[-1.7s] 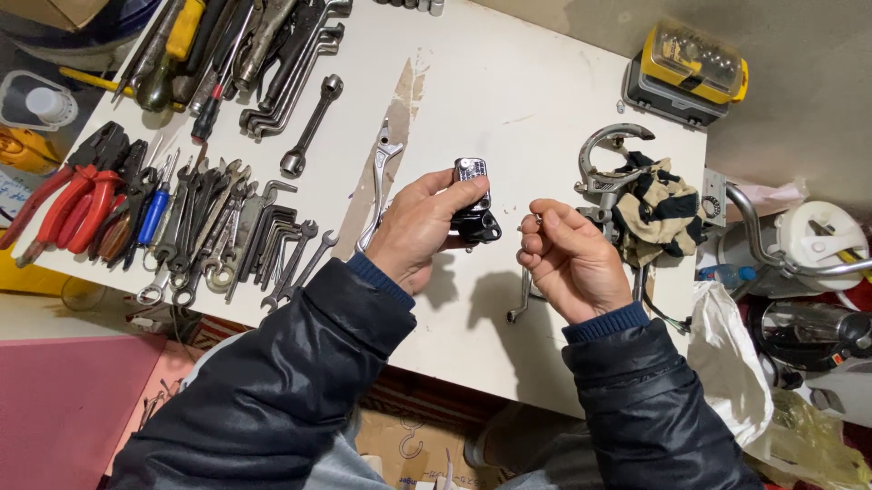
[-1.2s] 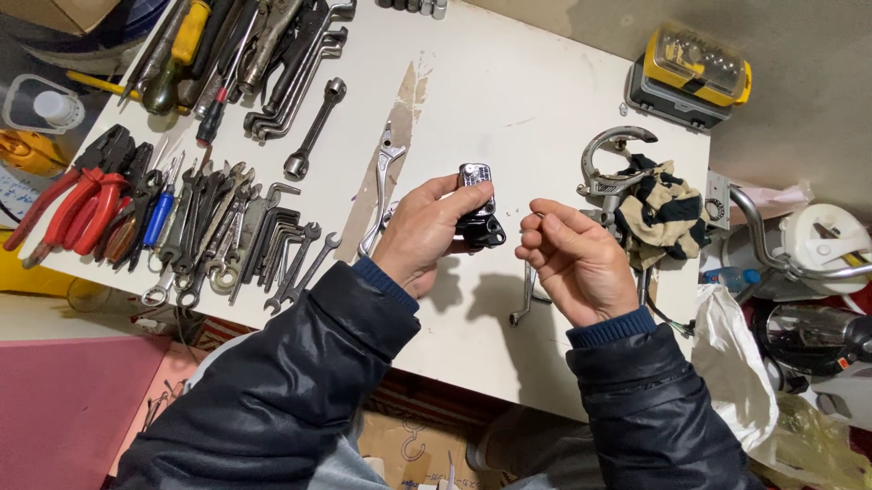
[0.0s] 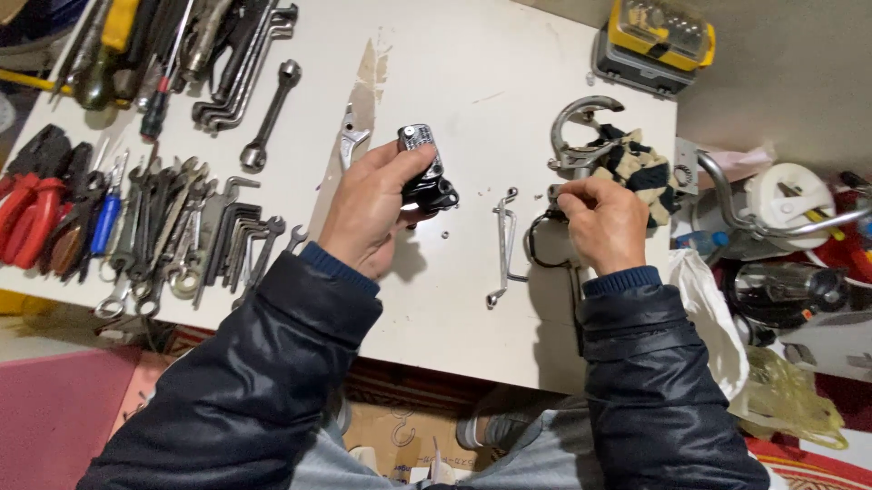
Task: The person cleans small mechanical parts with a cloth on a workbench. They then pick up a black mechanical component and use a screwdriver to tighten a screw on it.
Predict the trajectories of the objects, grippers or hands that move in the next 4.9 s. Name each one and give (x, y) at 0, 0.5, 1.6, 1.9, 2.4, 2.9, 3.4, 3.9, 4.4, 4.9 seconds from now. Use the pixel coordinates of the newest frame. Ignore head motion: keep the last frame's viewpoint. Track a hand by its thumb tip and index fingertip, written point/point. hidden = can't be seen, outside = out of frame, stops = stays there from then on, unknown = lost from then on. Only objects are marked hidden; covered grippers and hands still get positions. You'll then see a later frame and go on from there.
black brake master cylinder: (424, 170) (439, 179) (432, 172) (435, 172) (433, 174) (434, 172) (438, 173) (437, 174) (435, 173) (445, 179)
small screw: hidden hidden hidden (531, 195) (531, 195) (531, 195) hidden hidden hidden (477, 188)
left hand: (431, 149)/(418, 147) (446, 157)/(431, 154) (438, 150)/(426, 148) (443, 151)/(433, 147) (442, 155)/(431, 149) (443, 151)/(433, 146) (447, 153)/(435, 147) (447, 154)/(434, 148) (447, 154)/(431, 151) (458, 162)/(429, 152)
right hand: (564, 199)/(565, 189) (548, 190)/(554, 188) (552, 200)/(553, 193) (564, 213)/(562, 193) (554, 199)/(554, 199) (557, 193)/(553, 188) (540, 210)/(542, 203) (532, 207)/(538, 203) (536, 194)/(537, 194) (480, 194)/(481, 186)

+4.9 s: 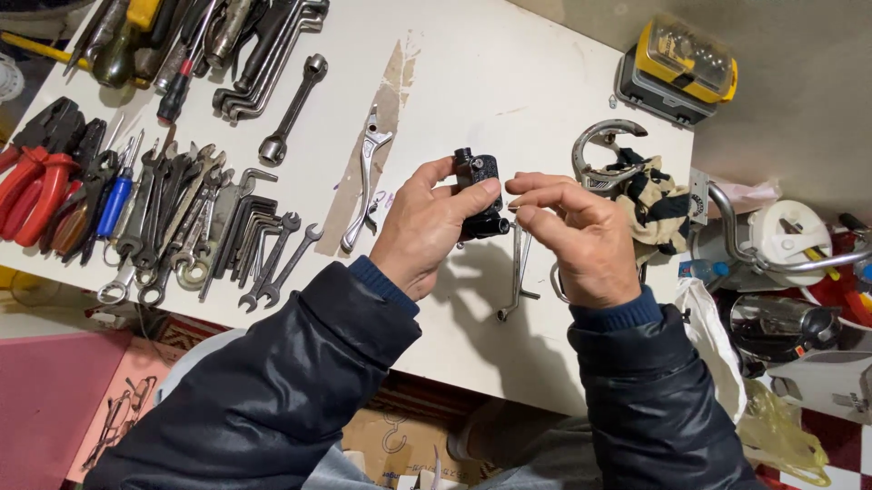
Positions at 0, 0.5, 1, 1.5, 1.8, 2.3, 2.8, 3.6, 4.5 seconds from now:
black brake master cylinder: (478, 195) (482, 197) (485, 198) (483, 197) (487, 199) (490, 211) (506, 212) stops
wooden-handled screwdriver: hidden hidden hidden hidden hidden (624, 339) (624, 337) (766, 374) (804, 387)
left hand: (498, 180)/(462, 165) (504, 189)/(465, 165) (506, 199)/(470, 168) (509, 197)/(468, 169) (511, 190)/(472, 171) (507, 189)/(488, 185) (538, 212)/(505, 193) (526, 206)/(520, 197) (525, 213)/(501, 179)
right hand: (515, 214)/(516, 207) (505, 220)/(511, 215) (497, 222)/(506, 213) (508, 212)/(508, 222) (515, 212)/(514, 217) (622, 277)/(625, 268) (598, 352)/(643, 337) (766, 399)/(800, 386) (841, 412)/outside

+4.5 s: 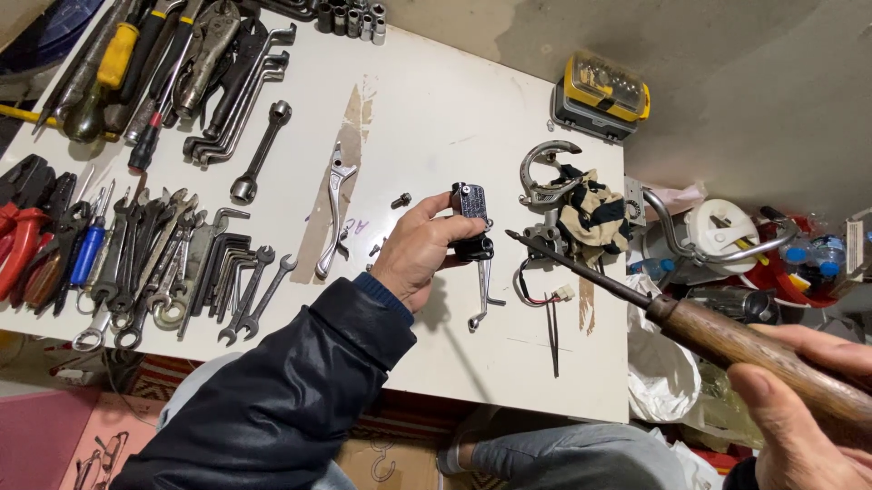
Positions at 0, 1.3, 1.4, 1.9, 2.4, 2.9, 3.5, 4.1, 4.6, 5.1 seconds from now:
wooden-handled screwdriver: (708, 335) (674, 308) (672, 305) (680, 295) (671, 298) (661, 304) (632, 310) (625, 309) (619, 314) (622, 317)
left hand: (480, 222)/(458, 197) (492, 239)/(468, 196) (491, 242)/(466, 195) (494, 246)/(468, 202) (491, 250)/(468, 203) (487, 249)/(466, 203) (480, 245)/(461, 198) stops
right hand: (742, 353)/(812, 346) (704, 350)/(765, 288) (713, 330)/(776, 277) (742, 300)/(794, 267) (697, 324)/(750, 284) (694, 353)/(739, 293) (664, 347)/(678, 295) (662, 333)/(678, 287) (653, 336)/(665, 305) (649, 355)/(668, 309)

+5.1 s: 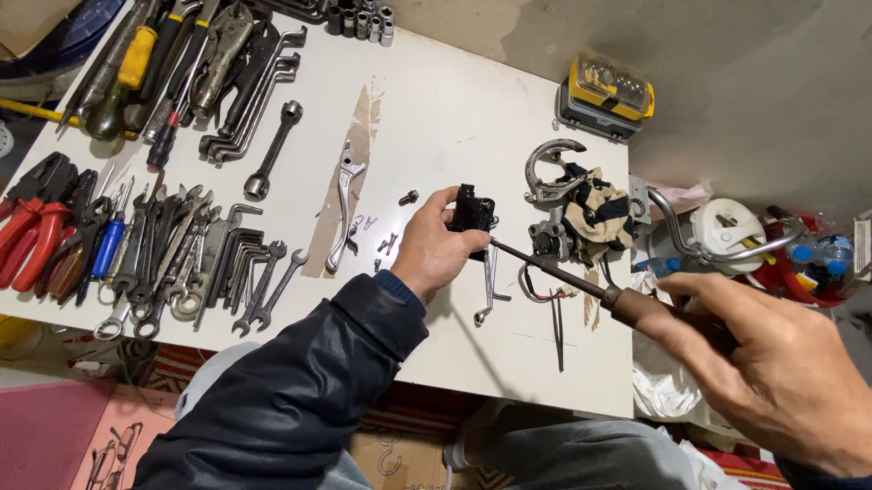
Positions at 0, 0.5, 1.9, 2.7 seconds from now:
black brake master cylinder: (473, 216) (473, 218) (486, 229) (478, 227)
wooden-handled screwdriver: (623, 304) (623, 303) (642, 294) (631, 292)
left hand: (485, 239)/(466, 192) (486, 237)/(467, 195) (497, 221)/(477, 201) (496, 233)/(471, 202)
right hand: (649, 341)/(668, 297) (640, 361)/(670, 294) (674, 323)/(672, 282) (660, 337)/(664, 296)

